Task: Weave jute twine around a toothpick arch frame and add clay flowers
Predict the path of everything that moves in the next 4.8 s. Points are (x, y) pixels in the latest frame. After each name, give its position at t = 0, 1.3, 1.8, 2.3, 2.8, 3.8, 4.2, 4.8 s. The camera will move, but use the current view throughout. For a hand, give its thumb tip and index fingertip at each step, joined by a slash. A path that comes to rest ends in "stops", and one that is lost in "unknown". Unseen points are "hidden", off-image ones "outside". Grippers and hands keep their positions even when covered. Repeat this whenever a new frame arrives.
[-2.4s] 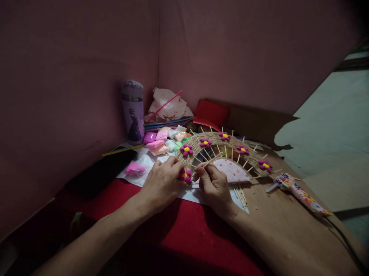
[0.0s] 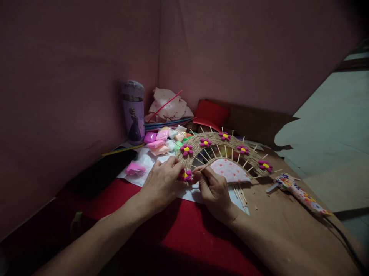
thin wooden stick: (202, 168) (200, 171) (200, 172) (200, 172) (200, 172) (199, 172) (198, 173) (187, 192)
right hand: (197, 173)/(193, 176) (193, 180)/(190, 183) (193, 180)/(190, 184) (194, 179)/(190, 183) (193, 180)/(190, 184) (192, 180)/(190, 184) (192, 183)/(188, 186) (188, 186)/(184, 188)

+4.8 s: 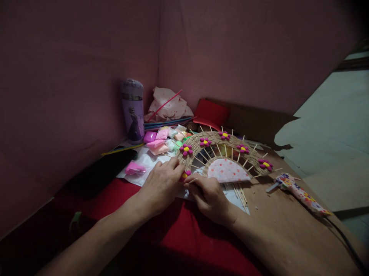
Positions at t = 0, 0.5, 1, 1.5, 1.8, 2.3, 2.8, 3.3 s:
thin wooden stick: (187, 192) (183, 196) (209, 169) (209, 166) (209, 166) (208, 166) (219, 162) (191, 168)
left hand: (182, 179)/(184, 174) (182, 180)/(184, 174) (184, 182)/(183, 176) (184, 180)/(184, 174) (185, 181)/(184, 174) (184, 180)/(183, 175) (189, 174)/(192, 170) (195, 172)/(201, 181)
right hand: (188, 186)/(184, 188) (187, 190)/(181, 190) (196, 174)/(192, 175) (197, 172)/(194, 175) (197, 171)/(194, 176) (196, 172)/(193, 175) (205, 167)/(201, 169) (191, 187)/(187, 191)

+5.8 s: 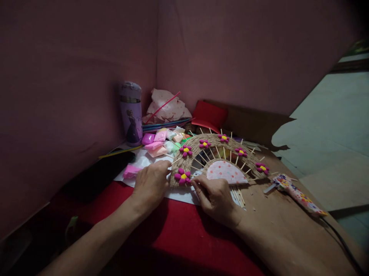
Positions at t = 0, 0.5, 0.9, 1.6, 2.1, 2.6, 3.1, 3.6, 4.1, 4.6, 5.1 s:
left hand: (168, 172)/(170, 173) (168, 173)/(169, 173) (167, 172)/(169, 174) (169, 172)/(170, 173) (169, 172)/(170, 174) (170, 172)/(170, 173) (169, 172)/(170, 174) (169, 172)/(170, 175) (166, 168)/(169, 169) (169, 161)/(170, 162) (170, 161)/(170, 163)
right hand: (195, 184)/(192, 187) (195, 188)/(189, 182) (194, 190)/(186, 181) (194, 189)/(186, 178) (193, 185)/(193, 185) (193, 182)/(192, 180) (193, 182)/(192, 183) (195, 187)/(192, 186) (197, 186)/(195, 186) (196, 185)/(188, 171) (197, 183)/(190, 174)

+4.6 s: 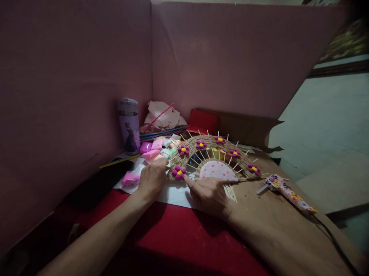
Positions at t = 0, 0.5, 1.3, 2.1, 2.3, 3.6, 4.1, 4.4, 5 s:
right hand: (191, 189)/(183, 177) (192, 188)/(185, 179) (188, 180)/(185, 178) (188, 181)/(183, 178) (188, 181)/(185, 179) (190, 190)/(183, 180) (190, 188)/(181, 178) (189, 188)/(181, 179) (186, 192)/(179, 180)

